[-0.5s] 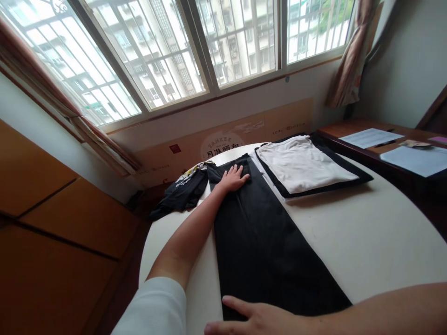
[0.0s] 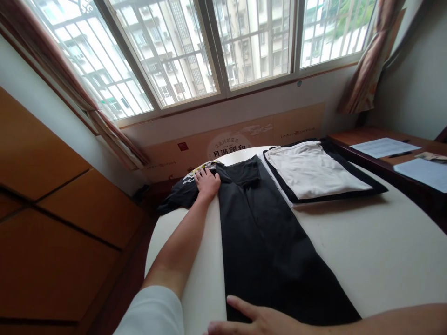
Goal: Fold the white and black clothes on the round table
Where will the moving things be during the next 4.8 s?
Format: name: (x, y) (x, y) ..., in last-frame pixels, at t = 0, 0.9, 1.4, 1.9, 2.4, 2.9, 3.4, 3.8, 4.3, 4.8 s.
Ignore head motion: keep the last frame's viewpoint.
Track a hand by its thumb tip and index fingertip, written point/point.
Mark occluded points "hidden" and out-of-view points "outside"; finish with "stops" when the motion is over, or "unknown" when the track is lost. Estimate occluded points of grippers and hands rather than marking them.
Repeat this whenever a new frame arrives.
plain black T-shirt: (265, 237) (258, 229) (261, 237) (261, 232) (261, 231) (253, 245) (244, 241) (248, 232) (257, 264) (261, 264)
left hand: (219, 174)/(210, 168) (246, 171)/(239, 166) (263, 174)/(258, 166) (278, 179)/(268, 168) (272, 162)/(266, 161) outside (263, 326)/(267, 312) (244, 214)/(245, 211) (235, 294)/(241, 267) (253, 291)/(253, 270)

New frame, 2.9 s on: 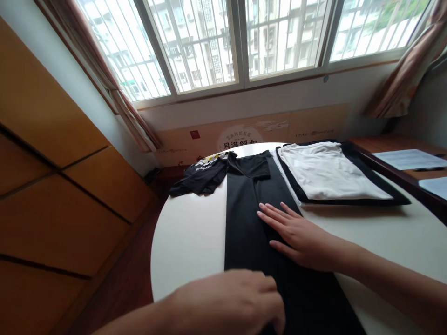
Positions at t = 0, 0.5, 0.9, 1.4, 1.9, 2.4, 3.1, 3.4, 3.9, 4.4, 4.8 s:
plain black T-shirt: (257, 233) (249, 227) (255, 219) (260, 250) (265, 250) (254, 226) (253, 193) (251, 192) (249, 199) (256, 222) (252, 223)
left hand: outside/(276, 324) (258, 306)/(263, 295) (250, 203)/(251, 201) (234, 273)/(242, 251) (252, 274)/(253, 255) (248, 195)/(247, 194) (229, 169)/(227, 166) (224, 169)/(220, 160) (271, 216)/(258, 195) (242, 189)/(235, 178) (250, 188)/(254, 178)
right hand: (271, 240)/(257, 213) (266, 244)/(252, 218) (291, 187)/(273, 207) (284, 257)/(273, 244) (285, 245)/(279, 236) (272, 188)/(269, 186) (260, 160)/(260, 156) (261, 160)/(261, 154) (246, 179)/(246, 170) (250, 198)/(253, 183) (249, 211)/(246, 193)

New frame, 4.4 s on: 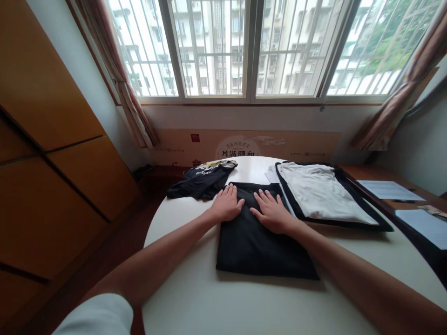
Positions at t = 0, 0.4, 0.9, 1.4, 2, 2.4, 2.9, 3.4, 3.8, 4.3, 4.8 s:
plain black T-shirt: (258, 233) (257, 233) (257, 233) (257, 233) (256, 233) (260, 243) (317, 223) (333, 182) (330, 190) (325, 173) (325, 173)
left hand: (243, 198)/(236, 187) (251, 198)/(255, 188) (254, 203)/(253, 189) (248, 197)/(249, 187) (233, 191)/(227, 186) (230, 195)/(225, 194) (266, 179)/(265, 176) (302, 145)/(300, 137) (321, 199)/(308, 186) (256, 190)/(251, 176) (227, 182)/(227, 181)
right hand: (251, 208)/(253, 193) (251, 221)/(248, 203) (244, 267)/(228, 236) (251, 235)/(246, 210) (268, 194)/(278, 185) (264, 194)/(268, 195) (314, 172)/(309, 169) unknown

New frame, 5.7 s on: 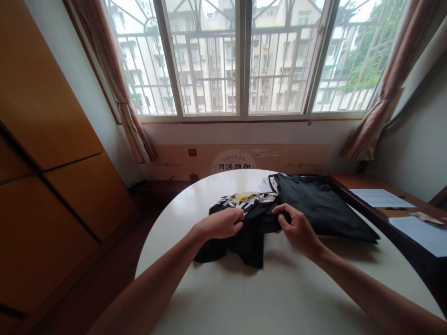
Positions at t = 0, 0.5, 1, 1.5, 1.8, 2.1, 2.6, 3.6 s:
black T-shirt with white and yellow print: (241, 223) (268, 221) (264, 228) (260, 224) (258, 223) (264, 223) (259, 259) (254, 273)
left hand: (241, 226)/(241, 226) (208, 184)/(208, 192) (219, 201)/(214, 202) (207, 194)/(203, 199) (225, 205)/(224, 199) (254, 234)/(257, 223) (285, 307)/(293, 309) (254, 215)/(255, 217)
right hand: (276, 215)/(272, 214) (343, 189)/(340, 188) (323, 197)/(325, 192) (315, 204)/(317, 200) unknown

